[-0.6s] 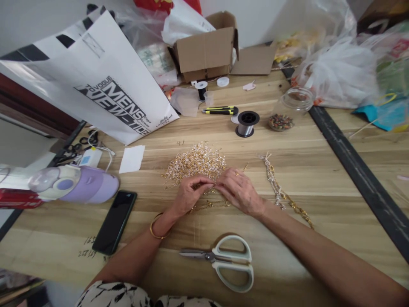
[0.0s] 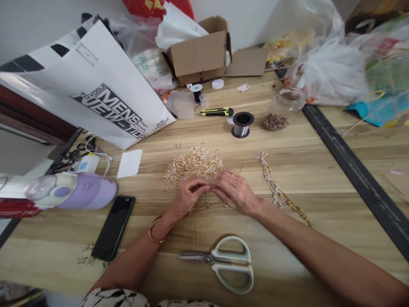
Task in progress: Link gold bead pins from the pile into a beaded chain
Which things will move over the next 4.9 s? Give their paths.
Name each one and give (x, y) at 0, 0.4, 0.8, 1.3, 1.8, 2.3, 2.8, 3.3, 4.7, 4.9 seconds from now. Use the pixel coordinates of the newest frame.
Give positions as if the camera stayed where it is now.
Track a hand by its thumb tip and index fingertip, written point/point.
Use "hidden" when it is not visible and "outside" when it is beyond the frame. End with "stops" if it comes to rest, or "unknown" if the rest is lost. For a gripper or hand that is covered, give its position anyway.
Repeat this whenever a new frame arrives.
small gold bead link piece: (211, 186) (211, 186) (211, 184) (210, 185) (207, 185) (210, 186) (251, 163) (257, 162) (249, 170) (245, 170)
left hand: (211, 187)/(211, 189) (211, 187)/(212, 188) (209, 185)/(209, 186) (208, 186)/(210, 189) (205, 185)/(207, 188) (208, 188)/(211, 190) (209, 187)/(210, 189) (239, 222)/(256, 215) (297, 257)/(306, 241) (292, 229)/(287, 237)
right hand: (213, 190)/(210, 188) (214, 189)/(211, 188) (219, 189)/(212, 181) (215, 189)/(211, 187) (211, 188)/(208, 184) (215, 188)/(212, 190) (252, 170)/(253, 169) (272, 164)/(270, 167) (258, 179)/(259, 178) (254, 177)/(257, 177)

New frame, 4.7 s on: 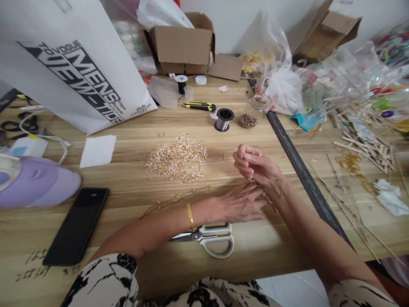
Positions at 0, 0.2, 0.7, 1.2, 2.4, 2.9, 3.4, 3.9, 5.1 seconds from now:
small gold bead link piece: (237, 151) (234, 151) (226, 155) (232, 158) (230, 173) (204, 170) (200, 168) (205, 164) (196, 173)
left hand: (265, 218)/(270, 207) (262, 198)/(258, 206) (262, 205)/(262, 208) (249, 193)/(240, 200) (188, 180)/(191, 175) (185, 175)/(189, 172) (177, 161)/(175, 159) (171, 149)/(174, 148) (196, 172)/(196, 177)
right hand: (245, 156)/(244, 158) (242, 155)/(242, 157) (232, 157)/(234, 160) (233, 161)/(236, 164) (234, 180)/(236, 181) (202, 170)/(205, 173) (202, 170)/(198, 170) (208, 165)/(203, 166) (200, 175)/(197, 174)

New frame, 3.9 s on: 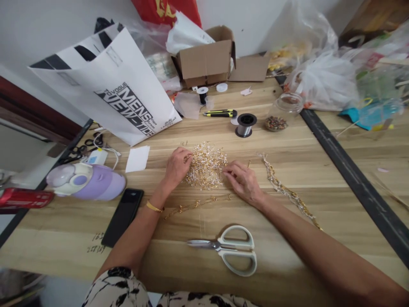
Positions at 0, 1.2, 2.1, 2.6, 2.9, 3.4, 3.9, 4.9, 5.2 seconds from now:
small gold bead link piece: (223, 172) (215, 180) (218, 179) stops
left hand: (192, 157)/(194, 155) (215, 180)/(215, 185) (210, 180)/(211, 184) (208, 185)/(208, 185) (208, 180)/(207, 184) (206, 181)/(206, 184) (207, 181)/(211, 183) (213, 184)/(212, 186) (209, 181)/(209, 183)
right hand: (226, 174)/(221, 174) (218, 183)/(216, 182) (220, 181)/(218, 182) stops

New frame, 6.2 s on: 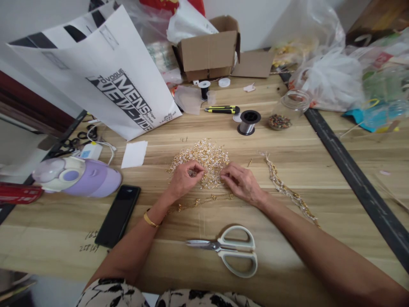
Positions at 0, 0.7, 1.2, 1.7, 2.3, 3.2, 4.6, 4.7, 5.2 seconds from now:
left hand: (203, 172)/(206, 173) (205, 174)/(207, 174) (208, 174)/(210, 175) (211, 174)/(212, 176) (208, 173)/(210, 173) (208, 176)/(209, 177) (200, 192)/(198, 195) (201, 187)/(199, 191) (194, 183)/(193, 188)

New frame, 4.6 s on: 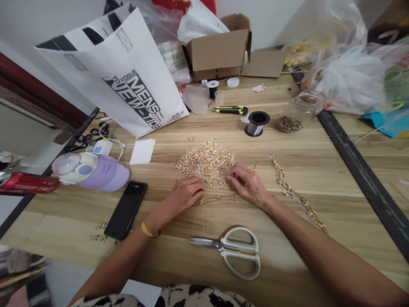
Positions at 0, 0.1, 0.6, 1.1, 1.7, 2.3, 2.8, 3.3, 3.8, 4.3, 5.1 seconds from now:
left hand: (205, 191)/(203, 194) (206, 187)/(204, 191) (200, 182)/(198, 187) (201, 181)/(200, 187) (219, 177)/(217, 178) (224, 179)/(224, 177) stops

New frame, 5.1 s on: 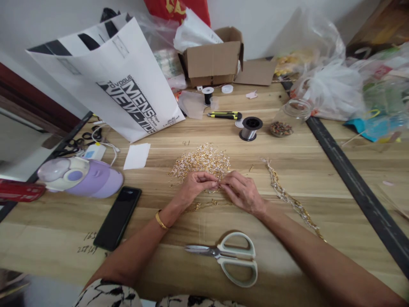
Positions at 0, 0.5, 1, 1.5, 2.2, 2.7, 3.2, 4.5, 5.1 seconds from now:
small gold bead link piece: (219, 182) (219, 182) (219, 182) (220, 182) (220, 182) (233, 167) (241, 162) (238, 161) (238, 161)
left hand: (220, 185)/(219, 182) (220, 185)/(218, 182) (221, 186)/(219, 182) (220, 187)/(219, 182) (221, 186)/(219, 182) (220, 181)/(221, 182) (226, 183)/(224, 186) (216, 176)/(215, 180) (223, 179)/(220, 183)
right hand: (223, 186)/(220, 185) (223, 186)/(220, 186) (223, 187)/(219, 186) (223, 186)/(220, 186) (223, 185)/(221, 185) (235, 169)/(234, 171) (242, 162)/(240, 166) (238, 162)/(237, 166) (238, 163)/(238, 167)

